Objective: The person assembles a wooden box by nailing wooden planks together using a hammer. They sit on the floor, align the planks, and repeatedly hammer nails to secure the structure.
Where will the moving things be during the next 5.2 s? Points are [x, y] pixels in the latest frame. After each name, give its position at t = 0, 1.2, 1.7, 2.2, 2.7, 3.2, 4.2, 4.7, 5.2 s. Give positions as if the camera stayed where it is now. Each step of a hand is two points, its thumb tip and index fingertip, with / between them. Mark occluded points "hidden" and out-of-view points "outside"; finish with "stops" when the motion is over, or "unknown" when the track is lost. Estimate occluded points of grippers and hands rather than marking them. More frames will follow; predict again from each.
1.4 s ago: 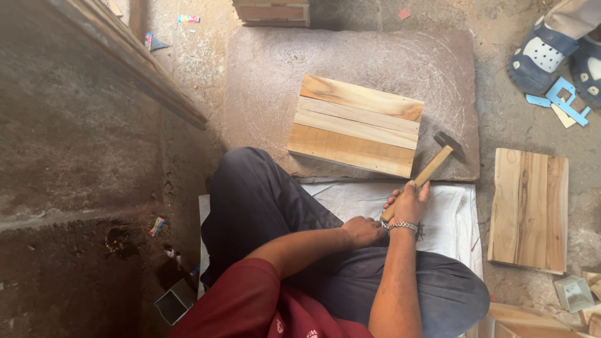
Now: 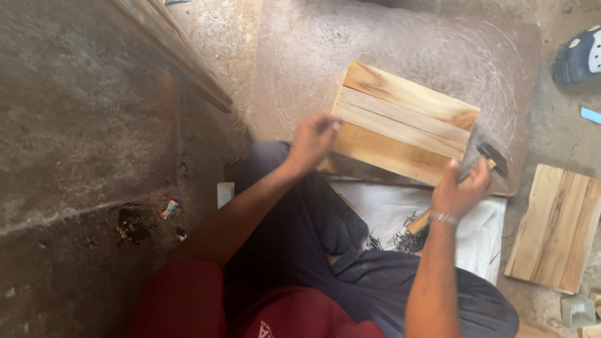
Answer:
hammer with wooden handle: [465, 183] [456, 179] [456, 179] [476, 193] [391, 148] [414, 144] [433, 205] [436, 207] [421, 196]
wooden box with plank bottom: [402, 125] [423, 86] [433, 98] [441, 101] [440, 98] [446, 93] [397, 85] [380, 91] [382, 88]
left hand: [339, 129]/[341, 126] [353, 150]/[363, 145] [386, 145]/[372, 115] [380, 115]/[365, 73] [381, 115]/[367, 73] [381, 115]/[366, 76] [352, 97]/[338, 81] [388, 154]/[379, 146] [351, 73]/[326, 31]
right hand: [451, 164]/[479, 159] [448, 113]/[494, 93] [481, 163]/[518, 161] [449, 200]/[448, 206] [389, 200]/[412, 164] [395, 199]/[421, 169] [407, 225]/[435, 206] [411, 220]/[437, 204] [398, 213]/[424, 193]

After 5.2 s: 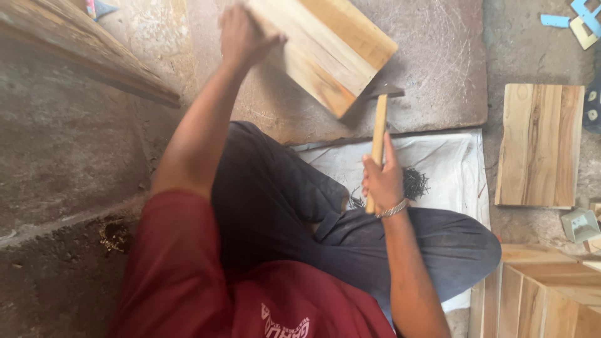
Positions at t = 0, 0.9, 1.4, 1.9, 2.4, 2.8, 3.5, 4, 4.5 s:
hammer with wooden handle: [378, 136] [396, 120] [397, 116] [397, 113] [400, 125] [402, 117] [417, 103] [416, 131] [373, 142]
wooden box with plank bottom: [319, 47] [302, 62] stops
left hand: [285, 41]/[250, 10] [383, 207]/[380, 204] [350, 138]/[356, 129] [361, 89]/[367, 86] [363, 93]/[368, 87] [361, 96]/[362, 59] [354, 99]/[351, 53] [351, 95]/[349, 68] [262, 55]/[227, 47]
right hand: [363, 159]/[386, 134] [383, 138]/[402, 121] [384, 134]/[398, 119] [392, 133]/[388, 133] [383, 165]/[409, 141] [381, 168]/[402, 145] [395, 167]/[413, 144] [390, 173]/[417, 153] [358, 173]/[380, 147]

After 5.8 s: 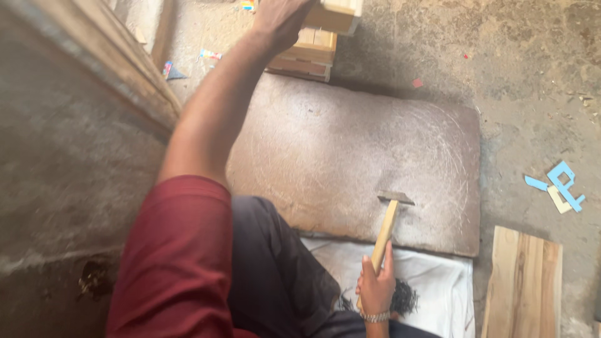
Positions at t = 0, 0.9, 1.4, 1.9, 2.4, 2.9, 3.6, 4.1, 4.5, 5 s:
hammer with wooden handle: [384, 235] [388, 229] [387, 229] [367, 198] [350, 190] [366, 202] [389, 219] [444, 224] [446, 212] [446, 212]
wooden box with plank bottom: [315, 11] [310, 5] [353, 20] [353, 20] [353, 20] [353, 20] hidden hidden hidden hidden
open rectangular wooden frame: hidden hidden hidden hidden outside outside [349, 139] [353, 150] [350, 165] [350, 165]
set of three wooden planks: [524, 286] [524, 286] [524, 286] [524, 286] [524, 286] [524, 286] [524, 286] [524, 286] [524, 286] [554, 281]
left hand: [298, 16]/[309, 5] [283, 30]/[291, 20] [354, 79]/[368, 43] outside outside outside [300, 177]/[304, 163] [306, 184]/[324, 176] [330, 200]/[335, 186] [335, 186]/[334, 176]
right hand: [365, 259]/[389, 243] [369, 251]/[392, 239] [370, 253]/[392, 243] [348, 238]/[372, 226] [362, 251]/[383, 239] [355, 242]/[380, 230] [369, 252]/[390, 247] [421, 248]/[438, 246] [497, 282]/[520, 280] [499, 311]/[527, 309]

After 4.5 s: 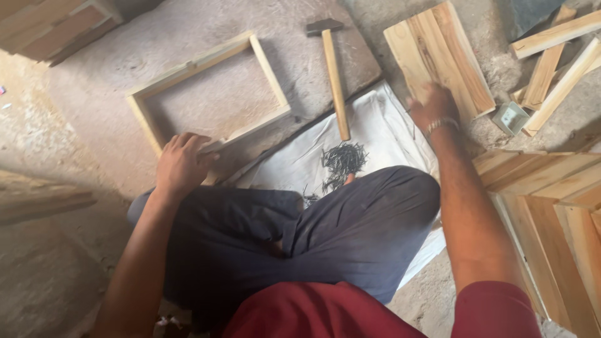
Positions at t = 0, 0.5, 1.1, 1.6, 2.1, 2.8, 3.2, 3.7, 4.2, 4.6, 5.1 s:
set of three wooden planks: [439, 66] [451, 63] [466, 60] [313, 117] [258, 132] [203, 113] [212, 116] [201, 109] [203, 108] [200, 102] [199, 88]
left hand: [215, 158]/[208, 142] [207, 142]/[198, 134] [323, 138]/[317, 120] [289, 150]/[288, 128] [235, 160]/[228, 143] [245, 185]/[243, 185] [159, 121]/[139, 119] [164, 135]/[135, 127] [156, 131]/[142, 124] [150, 126]/[137, 122] [219, 61]/[209, 53]
right hand: [409, 104]/[427, 86] [429, 123]/[447, 103] [537, 68]/[547, 56] [420, 122]/[413, 118] [347, 145]/[342, 120] [270, 78]/[281, 49] [259, 112]/[277, 77] [248, 102]/[265, 65] [257, 89]/[263, 72] [250, 99]/[264, 76] [256, 133]/[258, 93]

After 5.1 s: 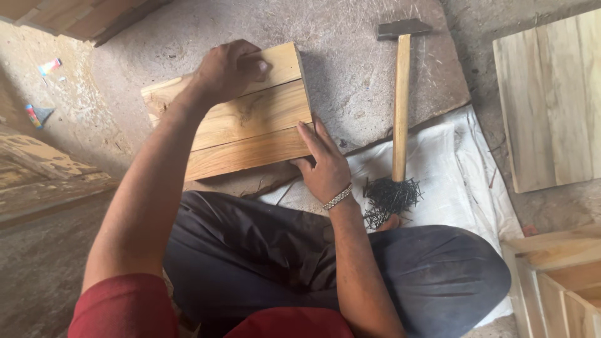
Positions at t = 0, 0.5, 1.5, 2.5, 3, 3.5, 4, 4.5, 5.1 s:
set of three wooden planks: [230, 111] [234, 107] [233, 104] [236, 119] [236, 118] [239, 118] [240, 119] [242, 116] [242, 112]
left hand: [262, 68]/[253, 54] [266, 66]/[261, 55] [236, 66]/[214, 40] [182, 153]/[183, 147] [183, 154]/[182, 153] stops
right hand: [291, 162]/[300, 119] [285, 163]/[303, 119] [285, 160]/[298, 122] [292, 136]/[294, 99] [293, 135]/[293, 98] [294, 135]/[295, 99] [301, 127]/[319, 87] stops

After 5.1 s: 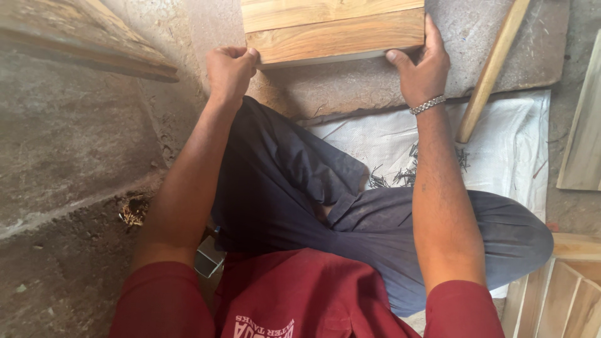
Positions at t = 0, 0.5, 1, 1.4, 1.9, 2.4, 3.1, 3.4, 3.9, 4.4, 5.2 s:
hammer with wooden handle: [499, 52] [499, 52] [486, 69] [499, 59] [507, 44] [507, 44] [511, 36] [521, 28] [517, 20] stops
open rectangular wooden frame: [333, 30] [333, 30] [333, 30] [333, 30] [333, 30] [333, 30] [333, 30] [333, 30] [333, 30] outside outside
set of three wooden planks: [332, 17] [333, 14] [332, 14] [332, 14] [332, 14] [332, 14] [332, 14] [332, 14] [332, 14] outside outside
left hand: [253, 50]/[251, 53] [254, 49]/[251, 54] [338, 131]/[342, 121] [412, 177]/[413, 166] [419, 179]/[413, 165] [415, 175]/[413, 164] [371, 122]/[396, 109] [357, 23]/[358, 24] outside outside outside
right hand: [388, 54]/[428, 14] [381, 58]/[427, 16] [470, 88]/[499, 48] [456, 87]/[473, 59] [398, 83]/[403, 69] [362, 44]/[366, 35] [467, 84]/[481, 71] [465, 78]/[479, 62] outside outside outside

